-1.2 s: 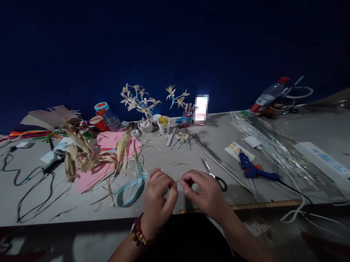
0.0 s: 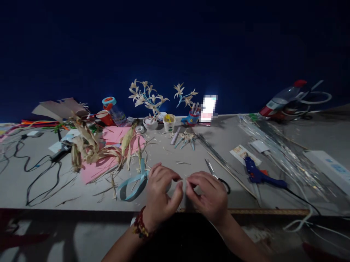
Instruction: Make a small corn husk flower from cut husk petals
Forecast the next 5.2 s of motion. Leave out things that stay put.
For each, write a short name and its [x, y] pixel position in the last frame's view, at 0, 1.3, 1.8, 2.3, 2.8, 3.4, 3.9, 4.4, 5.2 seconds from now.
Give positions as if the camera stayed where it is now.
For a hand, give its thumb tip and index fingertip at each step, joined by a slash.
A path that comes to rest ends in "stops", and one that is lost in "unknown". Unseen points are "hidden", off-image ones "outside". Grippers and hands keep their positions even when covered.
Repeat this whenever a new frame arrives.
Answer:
narrow corn husk petal: [183, 179] [180, 177] [179, 177] [179, 177] [179, 179] [182, 177] [184, 176] [182, 181] [173, 180]
left hand: [177, 182]/[180, 183] [175, 180]/[177, 188] [174, 180]/[175, 188] [173, 181]/[174, 188] [176, 181]/[179, 183] [172, 180]/[175, 185] [176, 181]/[179, 184] [177, 181]/[180, 188] [174, 187]/[169, 195]
right hand: [190, 180]/[186, 185] [199, 172]/[196, 173] [194, 173]/[192, 176] [193, 173]/[191, 176] [184, 178]/[182, 182] [191, 177]/[188, 180] [193, 178]/[190, 180] [187, 178]/[184, 182] [180, 182]/[178, 184]

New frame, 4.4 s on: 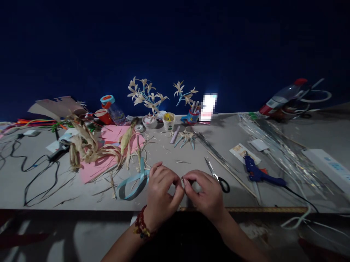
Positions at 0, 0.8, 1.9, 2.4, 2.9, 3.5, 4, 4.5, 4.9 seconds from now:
narrow corn husk petal: [182, 180] [173, 180] hidden hidden hidden hidden hidden hidden [176, 159]
bunch of thin husk strips: [182, 162] [182, 162] [182, 162] [182, 162] [182, 162] [182, 163] [184, 168] [185, 163] [205, 154]
left hand: [178, 181]/[180, 187] [174, 187]/[170, 194] [142, 183]/[144, 187] [134, 176]/[134, 170] [133, 178]/[137, 175] [160, 175]/[166, 172] [179, 168]/[182, 170] [177, 167]/[177, 168] [176, 155]/[177, 156]
right hand: [188, 178]/[184, 182] [180, 182]/[178, 184] [174, 132]/[174, 131] [168, 174]/[169, 179] [180, 182]/[176, 180] [188, 162]/[186, 164] [187, 171]/[184, 170] [190, 162]/[190, 162] [210, 153]/[208, 152]

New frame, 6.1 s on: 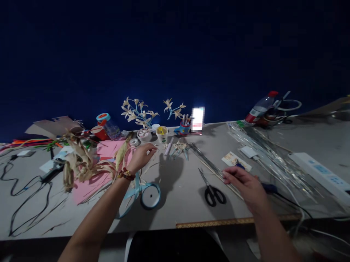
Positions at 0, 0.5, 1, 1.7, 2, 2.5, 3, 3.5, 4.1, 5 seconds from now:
blue hot glue gun: [265, 187] [265, 187] [265, 187] [265, 187] [265, 187] [265, 187] [265, 187] [265, 187] [265, 187] [252, 180]
bunch of thin husk strips: [219, 175] [190, 183] [184, 186] [179, 189] [179, 190] [177, 190] [179, 188] [182, 186] [183, 189] [179, 188]
left hand: [157, 151]/[158, 150] [157, 154]/[159, 154] [157, 163]/[160, 163] [183, 190]/[181, 195] [179, 191]/[178, 194] [177, 190]/[177, 193] [177, 189]/[176, 191] [181, 188]/[181, 189] [182, 191]/[180, 196] [180, 189]/[177, 195]
right hand: [223, 172]/[223, 172] [194, 175]/[195, 179] [187, 174]/[189, 179] [181, 188]/[181, 187] [179, 187]/[184, 191] [178, 186]/[182, 191] [181, 185]/[184, 189] [182, 185]/[185, 189] [189, 187]/[188, 184] [259, 187]/[250, 176]

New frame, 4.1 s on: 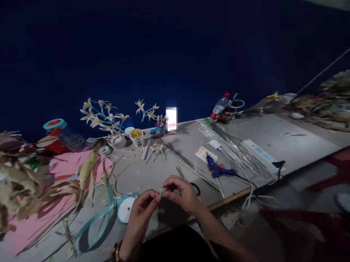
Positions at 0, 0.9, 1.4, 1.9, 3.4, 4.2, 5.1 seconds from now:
blue hot glue gun: [217, 170] [219, 168] [219, 161] hidden [179, 205] [179, 207] [180, 210]
bunch of thin husk strips: [161, 194] [157, 194] [161, 196] [161, 192] [145, 193] [145, 194] [147, 195]
left hand: [160, 196]/[159, 201] [158, 195]/[155, 201] [161, 197]/[159, 202] [161, 195]/[160, 200] [145, 194]/[145, 199] [146, 196]/[146, 202] [148, 198]/[146, 205]
right hand: [166, 191]/[166, 187] [224, 174]/[217, 166] [224, 166]/[221, 161] unknown

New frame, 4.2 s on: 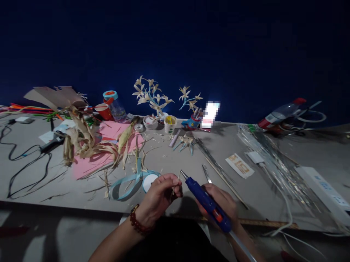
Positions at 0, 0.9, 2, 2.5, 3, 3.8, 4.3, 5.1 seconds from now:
blue hot glue gun: [209, 204] [209, 207] [209, 207] [213, 198] [254, 188] [249, 190] stops
narrow corn husk petal: hidden hidden hidden hidden hidden hidden [160, 138] [165, 162]
bunch of thin husk strips: [179, 178] [180, 179] [180, 179] [168, 173] [155, 169] [142, 169] [140, 171] [154, 167]
left hand: [180, 180]/[178, 185] [181, 181]/[177, 187] [182, 182]/[179, 187] [171, 176]/[166, 185] [157, 174]/[153, 178] [143, 172]/[141, 178] [139, 172]/[139, 177] [155, 170]/[153, 175]
right hand: [199, 197]/[200, 194] [206, 196]/[203, 194] [213, 195]/[203, 197] [217, 190]/[211, 191] [260, 196]/[254, 184] [174, 158]/[172, 160] [159, 139]/[161, 135] [164, 162]/[167, 161]

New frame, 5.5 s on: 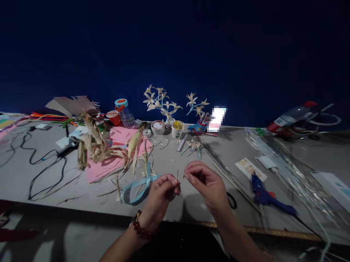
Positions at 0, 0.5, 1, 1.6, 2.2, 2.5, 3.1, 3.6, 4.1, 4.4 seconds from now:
narrow corn husk petal: [186, 171] [183, 172] [183, 172] [184, 172] [185, 172] [185, 171] [185, 173] [187, 175] [190, 177] [190, 178]
bunch of thin husk strips: [177, 176] [180, 178] [180, 178] [180, 179] [181, 178] [181, 178] [182, 180] [183, 181] stops
left hand: [178, 179]/[175, 187] [181, 181]/[179, 187] [182, 181]/[179, 187] [182, 182]/[179, 187] stops

